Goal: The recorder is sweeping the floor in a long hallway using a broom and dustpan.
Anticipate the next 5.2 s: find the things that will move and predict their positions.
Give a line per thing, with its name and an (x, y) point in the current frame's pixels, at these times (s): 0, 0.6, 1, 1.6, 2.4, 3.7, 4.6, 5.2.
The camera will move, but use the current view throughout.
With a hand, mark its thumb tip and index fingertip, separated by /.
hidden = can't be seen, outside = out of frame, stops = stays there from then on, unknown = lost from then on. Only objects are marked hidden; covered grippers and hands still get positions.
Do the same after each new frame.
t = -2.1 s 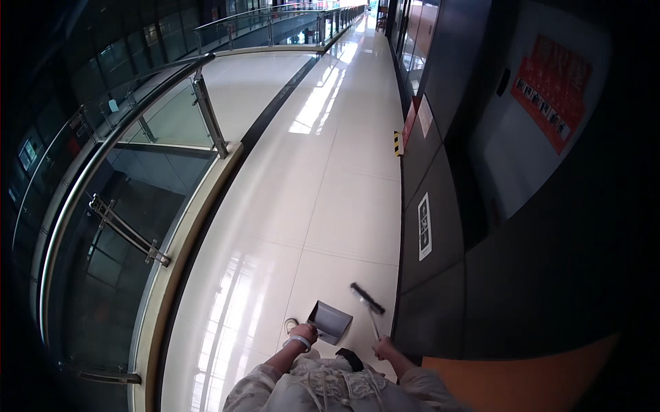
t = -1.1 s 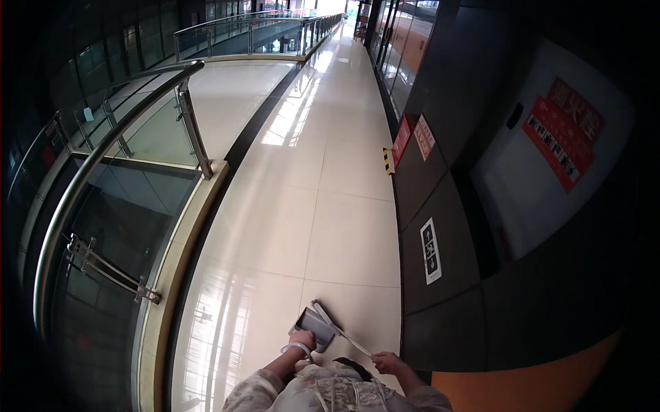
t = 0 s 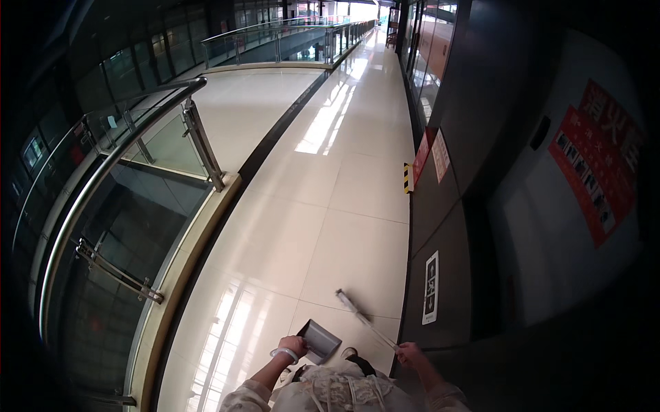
gray dustpan: (319, 341) (345, 322) (334, 303) (289, 279) (275, 265) (346, 233) (311, 201) (330, 188)
broom with metal handle: (364, 319) (360, 324) (382, 287) (330, 283) (320, 263) (377, 238) (341, 211) (379, 190)
left hand: (309, 349)/(305, 347) (339, 334)/(335, 336) (327, 318)/(324, 320) (296, 290)/(296, 291) (271, 278)/(270, 279) (345, 249)/(341, 251) (306, 211)/(304, 213) (323, 195)/(320, 197)
right hand: (395, 352)/(395, 349) (397, 351)/(397, 348) (397, 321)/(397, 319) (370, 308)/(370, 307) (345, 296)/(348, 294) (388, 268)/(391, 265) (347, 235)/(350, 234) (384, 213)/(386, 211)

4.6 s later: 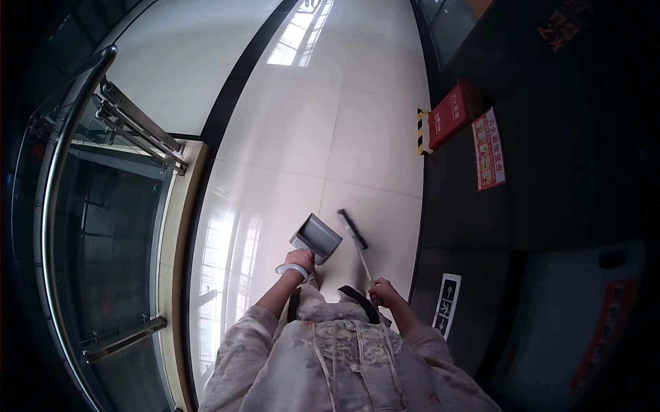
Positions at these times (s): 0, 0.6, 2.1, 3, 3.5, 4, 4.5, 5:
gray dustpan: (317, 238) (342, 214) (388, 149) (367, 109) (392, 100) (410, 91) (397, 79) (363, 59)
broom with metal handle: (359, 244) (408, 204) (422, 157) (418, 117) (405, 118) (437, 91) (417, 87) (381, 81)
left hand: (313, 260)/(309, 260) (334, 233)/(330, 231) (376, 151)/(374, 151) (361, 117)/(355, 118) (390, 109)/(385, 110) (406, 103)/(400, 104) (391, 82)/(389, 83) (363, 68)/(362, 70)
right hand: (370, 289)/(372, 283) (414, 247)/(417, 242) (438, 196)/(438, 194) (429, 151)/(430, 149) (431, 144)/(429, 141) (442, 118)/(441, 117) (447, 109)/(444, 108) (404, 104)/(403, 103)

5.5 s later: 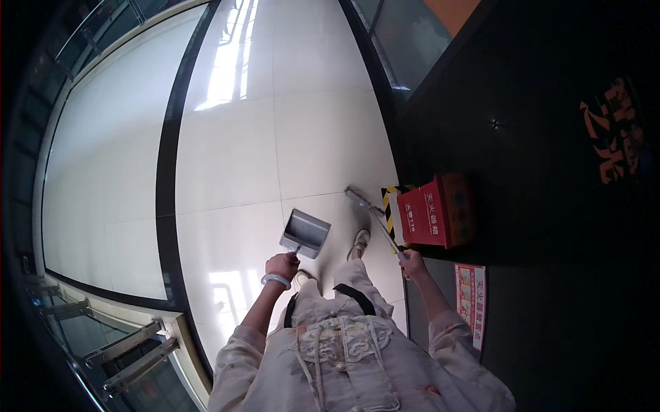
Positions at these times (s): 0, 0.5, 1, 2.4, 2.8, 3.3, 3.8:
gray dustpan: (305, 233) (348, 202) (362, 189) (294, 143) (301, 142) (329, 127) (353, 114)
broom with metal handle: (376, 216) (370, 207) (403, 161) (340, 134) (345, 131) (361, 110) (379, 119)
left hand: (297, 261)/(295, 259) (345, 227)/(339, 228) (357, 219)/(351, 219) (307, 159)/(305, 158) (307, 158)/(303, 161) (326, 137)/(321, 140) (349, 126)/(344, 129)
right hand: (400, 263)/(399, 255) (405, 246)/(403, 237) (412, 207)/(412, 201) (382, 168)/(380, 165) (363, 164)/(364, 159) (405, 134)/(401, 132) (396, 146)/(396, 145)

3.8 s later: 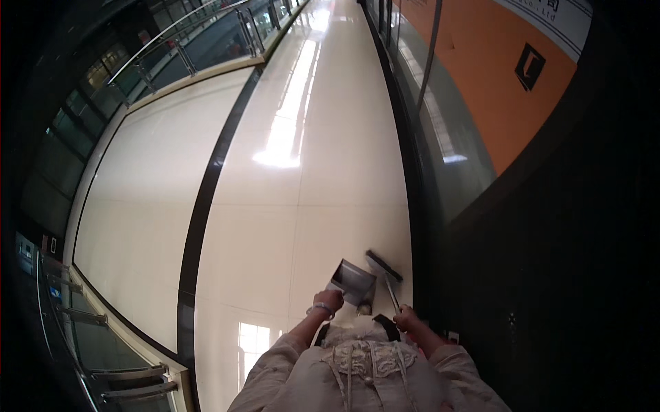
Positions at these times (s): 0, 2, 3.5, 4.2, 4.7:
gray dustpan: (353, 282) (298, 231) (356, 185) (360, 182) (348, 175)
broom with metal handle: (389, 280) (346, 234) (381, 187) (384, 183) (389, 157)
left hand: (342, 299)/(339, 299) (289, 246)/(289, 248) (345, 203)/(344, 205) (350, 199)/(348, 203) (332, 183)/(332, 185)
right hand: (397, 317)/(400, 312) (379, 274)/(381, 269) (411, 223)/(410, 220) (408, 220)/(409, 214) (407, 187)/(407, 184)

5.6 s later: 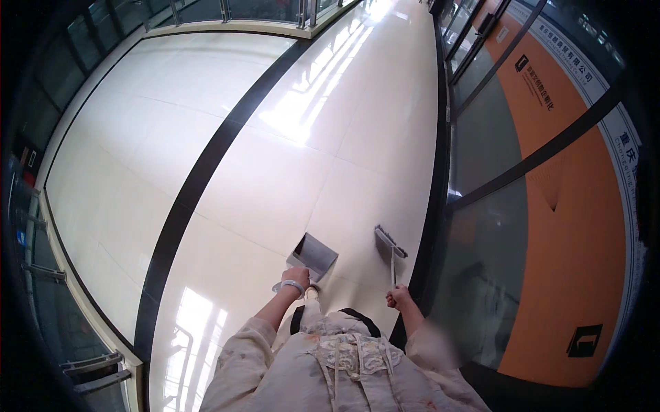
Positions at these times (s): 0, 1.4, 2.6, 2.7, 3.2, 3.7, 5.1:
gray dustpan: (312, 256) (376, 229) (374, 191) (366, 181) (347, 167) (345, 162) (408, 150)
broom with metal handle: (393, 256) (383, 239) (417, 193) (412, 189) (375, 180) (361, 176) (431, 153)
left hand: (307, 277)/(307, 276) (366, 243)/(362, 244) (356, 198)/(354, 199) (354, 193)/(351, 194) (336, 181)/(334, 182) (344, 180)/(340, 180) (395, 162)/(392, 163)
right hand: (387, 293)/(389, 291) (424, 277)/(420, 270) (420, 230)/(421, 226) (409, 224)/(411, 220) (406, 219)/(407, 216) (378, 214)/(378, 210) (450, 183)/(448, 182)

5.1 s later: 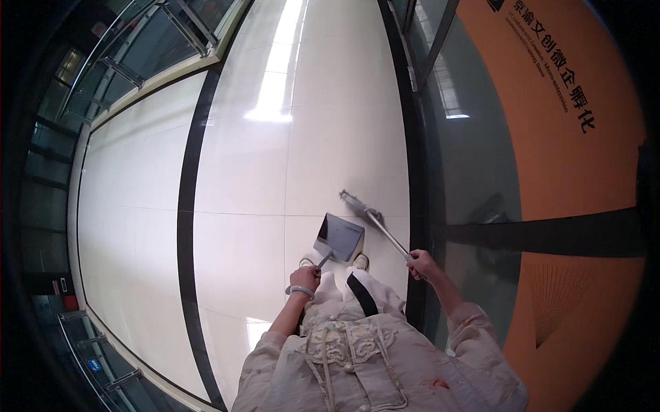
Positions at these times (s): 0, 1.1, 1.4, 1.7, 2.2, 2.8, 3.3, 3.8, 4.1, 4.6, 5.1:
gray dustpan: (338, 238) (297, 198) (271, 195) (266, 188) (272, 182) (325, 122) (330, 117) (316, 113) (306, 96) (279, 88) (289, 69)
broom with metal handle: (375, 221) (354, 162) (299, 198) (313, 161) (291, 177) (363, 101) (363, 101) (334, 117) (336, 88) (299, 92) (335, 56)
left hand: (318, 272)/(317, 272) (286, 224)/(287, 223) (266, 214)/(268, 213) (267, 208)/(268, 207) (264, 201)/(265, 202) (306, 152)/(306, 154) (316, 140)/(316, 142) (304, 119)/(304, 120) (291, 109)/(291, 111) (277, 101)/(278, 102) (283, 82)/(284, 83)
right hand: (405, 266)/(405, 260) (362, 215)/(365, 208) (338, 232)/(339, 223) (340, 204)/(342, 197) (337, 195)/(336, 193) (375, 141)/(377, 137) (396, 138)/(395, 134) (368, 142)/(368, 140) (353, 123)/(356, 120) (329, 111)/(332, 110) (341, 85)/(345, 82)

